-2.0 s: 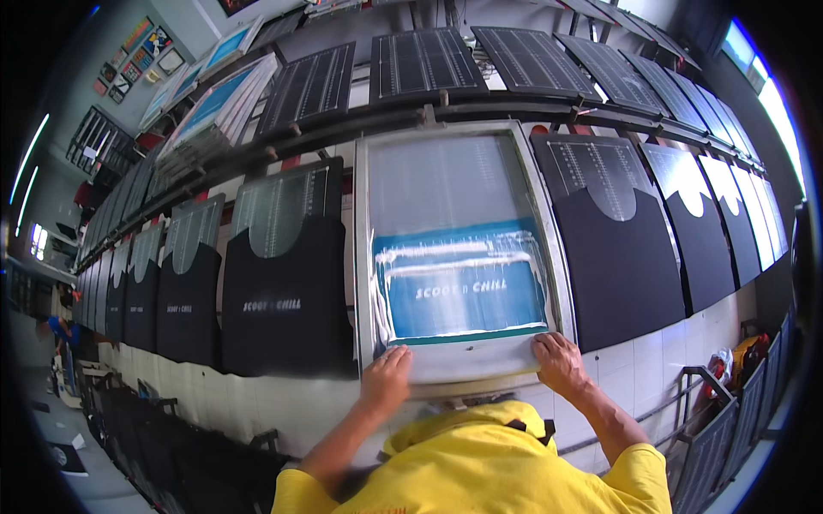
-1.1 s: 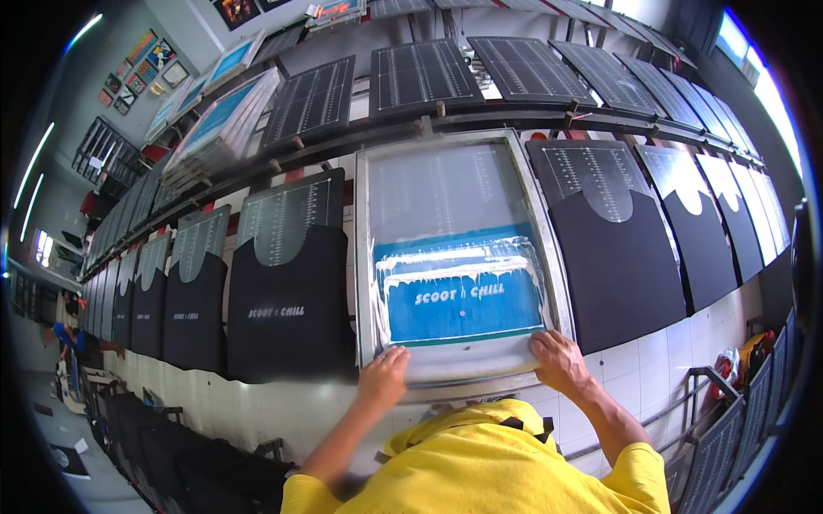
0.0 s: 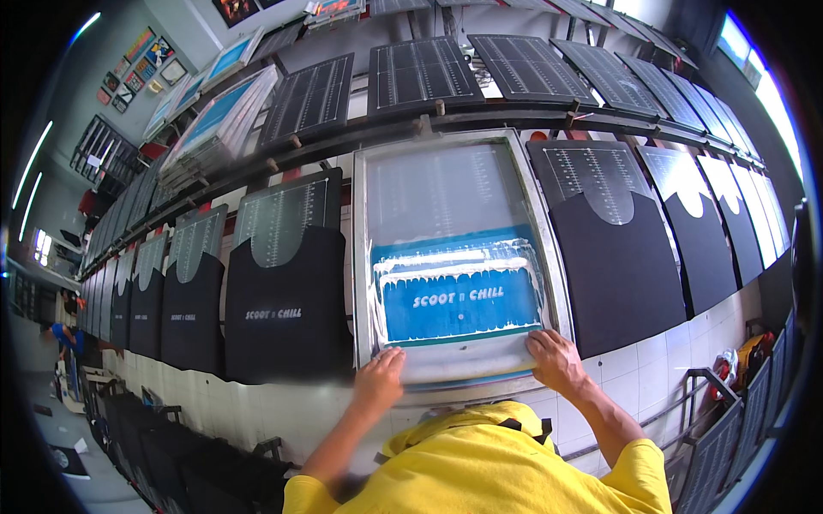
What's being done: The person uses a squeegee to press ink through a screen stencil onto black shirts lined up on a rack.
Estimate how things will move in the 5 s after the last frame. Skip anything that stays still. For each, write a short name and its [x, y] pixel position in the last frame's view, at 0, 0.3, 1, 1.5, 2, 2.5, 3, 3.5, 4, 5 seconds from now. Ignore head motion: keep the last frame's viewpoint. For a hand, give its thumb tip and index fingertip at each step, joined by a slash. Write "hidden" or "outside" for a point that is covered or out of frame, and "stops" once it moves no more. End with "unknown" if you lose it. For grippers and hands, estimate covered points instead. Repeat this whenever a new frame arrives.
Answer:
metal-handled squeegee with green blade: [464, 359] [461, 328] [463, 347] [459, 315] [459, 300] [466, 364] [460, 321] [462, 318] [457, 280] [467, 339]
left hand: [390, 374]/[401, 355] [389, 340]/[399, 320] [390, 362]/[400, 345] [387, 322]/[398, 305] [382, 316]/[394, 300] [392, 380]/[404, 361] [392, 342]/[398, 320] [468, 404]/[472, 415] [466, 395]/[466, 417] [466, 396]/[463, 416]
right hand: [536, 360]/[530, 344] [534, 325]/[527, 313] [537, 352]/[531, 336] [530, 308]/[527, 299] [528, 306]/[530, 296] [539, 367]/[533, 354] [486, 331]/[484, 316] [488, 335]/[487, 321] [483, 291]/[481, 279] [496, 348]/[491, 339]

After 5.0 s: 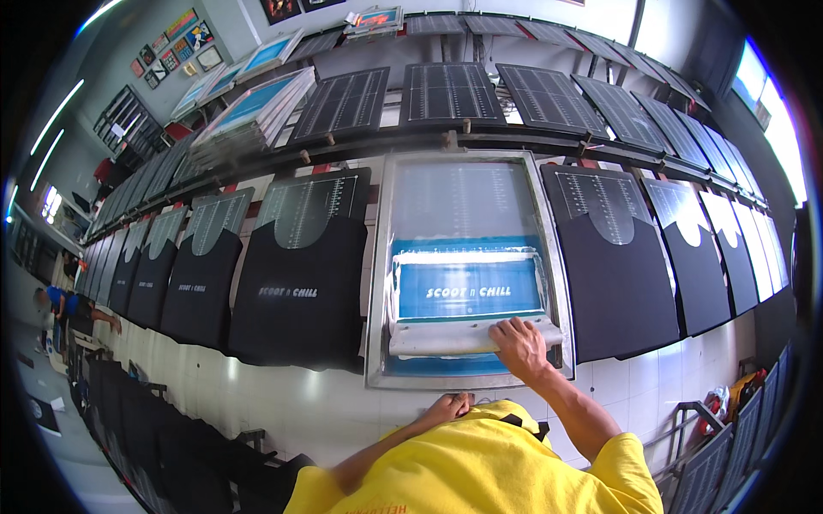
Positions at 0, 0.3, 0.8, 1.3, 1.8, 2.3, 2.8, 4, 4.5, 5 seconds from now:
metal-handled squeegee with green blade: [471, 338] [473, 363] [469, 371] [468, 368] [469, 372] [472, 368] [474, 352] [468, 318] [467, 326] [471, 279]
left hand: [466, 391]/[460, 411] [470, 393]/[463, 412] [469, 404]/[465, 409] [356, 344]/[352, 336] [364, 352]/[359, 349] [387, 364]/[377, 343] [402, 364]/[411, 347] [394, 328]/[406, 310] [399, 329]/[407, 316] [399, 285]/[408, 277]
right hand: [499, 343]/[496, 334] [502, 379]/[496, 358] [484, 396]/[492, 365] [567, 336]/[569, 326] [567, 335]/[567, 329] [553, 362]/[565, 336] [539, 362]/[539, 347] [537, 328]/[534, 314] [538, 332]/[532, 319] [532, 287]/[530, 276]

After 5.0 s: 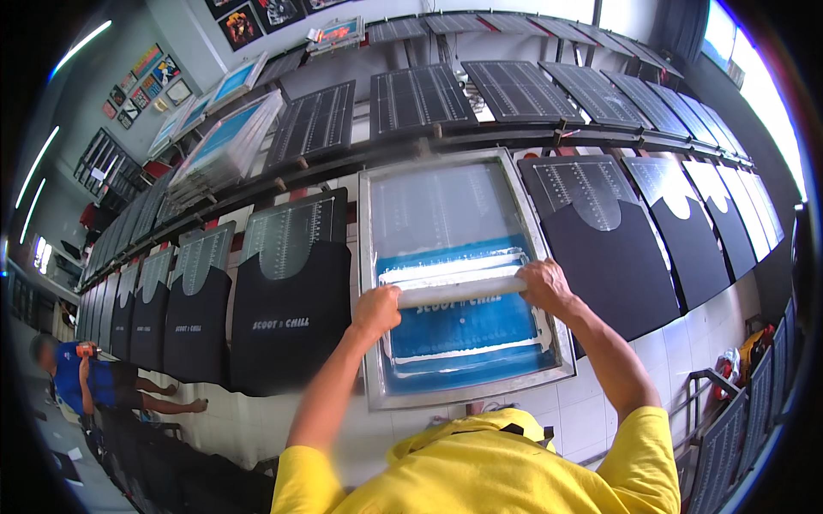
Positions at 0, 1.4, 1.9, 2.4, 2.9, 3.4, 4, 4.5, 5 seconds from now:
metal-handled squeegee with green blade: [460, 290] [470, 375] [467, 379] [463, 381] [464, 383] [469, 384] [592, 368] [611, 349] [614, 344]
metal printing screen with blue stencil: [455, 262] [446, 270] [452, 266] [452, 264] [453, 263] [457, 264] [581, 251] [602, 244] [604, 242]
left hand: [389, 305]/[397, 296] [374, 369]/[363, 358] [366, 363]/[366, 365] [361, 364]/[359, 364] [355, 363]/[356, 363] [356, 366]/[357, 365] [496, 364]/[490, 362] [531, 344]/[528, 348] [533, 341]/[533, 351]
right hand: [524, 291]/[521, 280] [574, 330]/[575, 317] [566, 330]/[564, 327] [563, 329]/[562, 330] [563, 327]/[562, 325] [570, 327]/[568, 322] [659, 313]/[657, 306] [668, 301]/[666, 295] [669, 297]/[665, 292]

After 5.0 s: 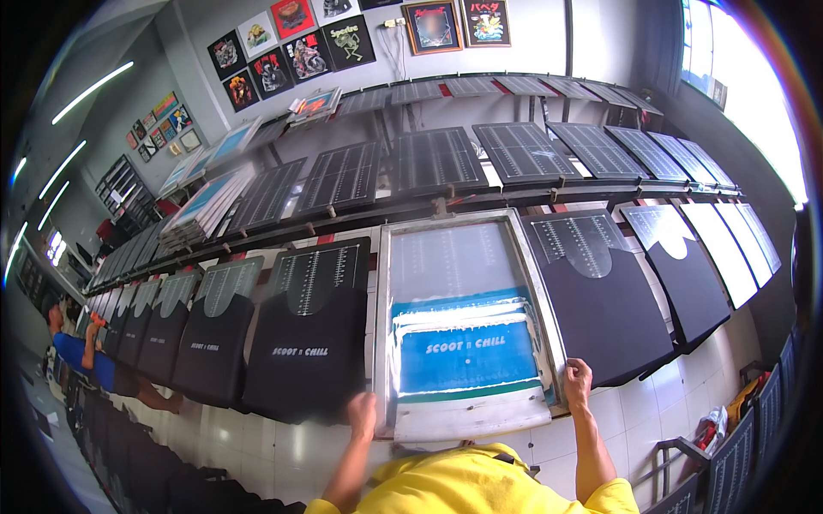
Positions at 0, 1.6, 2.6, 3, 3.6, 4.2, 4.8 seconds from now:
left hand: [371, 394]/[373, 403] [381, 387]/[378, 394] [380, 399]/[378, 394] [375, 397]/[372, 404] [374, 401]/[369, 395] [372, 397]/[367, 392] [472, 445]/[475, 453]
right hand: [569, 368]/[566, 361] [573, 359]/[572, 346] [572, 366]/[573, 357] [567, 367]/[566, 361] [566, 367]/[563, 359] [563, 364]/[563, 357] [515, 428]/[502, 402]

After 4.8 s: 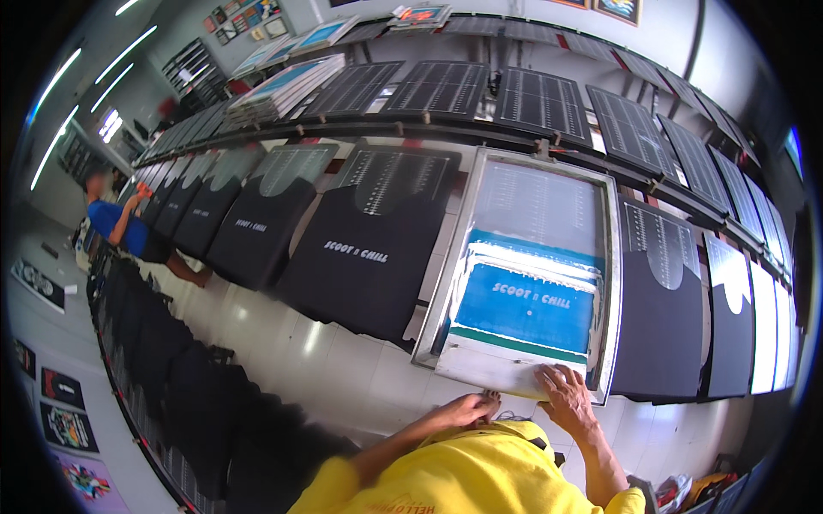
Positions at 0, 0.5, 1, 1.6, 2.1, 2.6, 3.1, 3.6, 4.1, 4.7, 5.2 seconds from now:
metal-handled squeegee with green blade: [511, 366] [506, 351] [525, 325] [538, 266] [527, 331] [522, 352] [538, 272] [520, 356] [513, 370] stops
left hand: [494, 405]/[491, 414] [514, 385]/[519, 397] [510, 391]/[500, 410] [506, 392]/[493, 412] [505, 392]/[493, 410] [505, 392]/[491, 412] [506, 392]/[493, 412] [505, 396]/[493, 413] [505, 400]/[507, 402] [424, 329]/[430, 328] [417, 320]/[415, 314]
right hand: [542, 406]/[542, 374] [549, 376]/[550, 354] [555, 348]/[559, 331] [562, 283]/[566, 270] [552, 345]/[558, 332] [549, 371]/[551, 354] [563, 289]/[565, 274] [542, 382]/[546, 359] [522, 404]/[535, 375] [612, 362]/[614, 353] [609, 356]/[610, 352]

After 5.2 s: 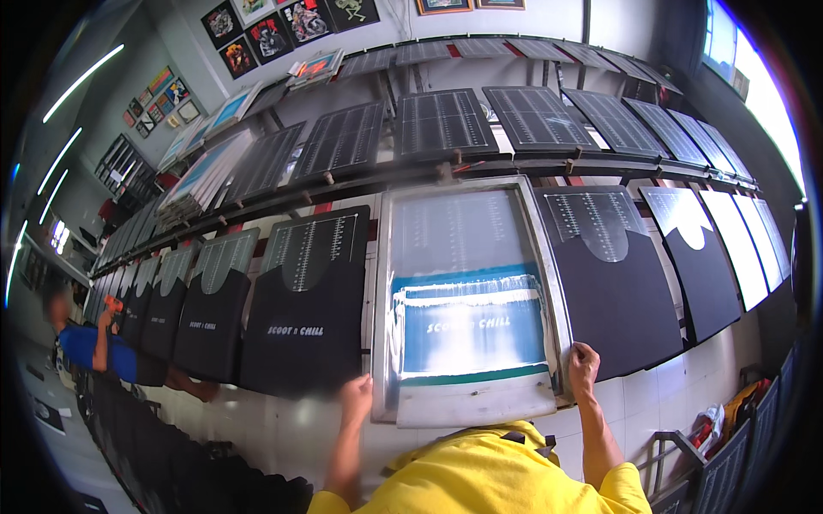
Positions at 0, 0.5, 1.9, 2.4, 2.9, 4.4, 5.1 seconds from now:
metal-handled squeegee with green blade: [476, 400] [476, 402] [474, 371] [467, 316] [472, 404] [469, 341] [471, 378]
left hand: [370, 379]/[367, 373] [370, 379]/[366, 375] [403, 377]/[412, 364] [398, 328]/[409, 316] [400, 411]/[411, 397] [402, 346]/[411, 336] [400, 382]/[408, 374]
right hand: [574, 348]/[573, 344] [574, 349]/[573, 344] [543, 369]/[538, 357] [534, 318]/[531, 311] [546, 403]/[539, 384] [538, 337]/[534, 328] [543, 382]/[538, 366]

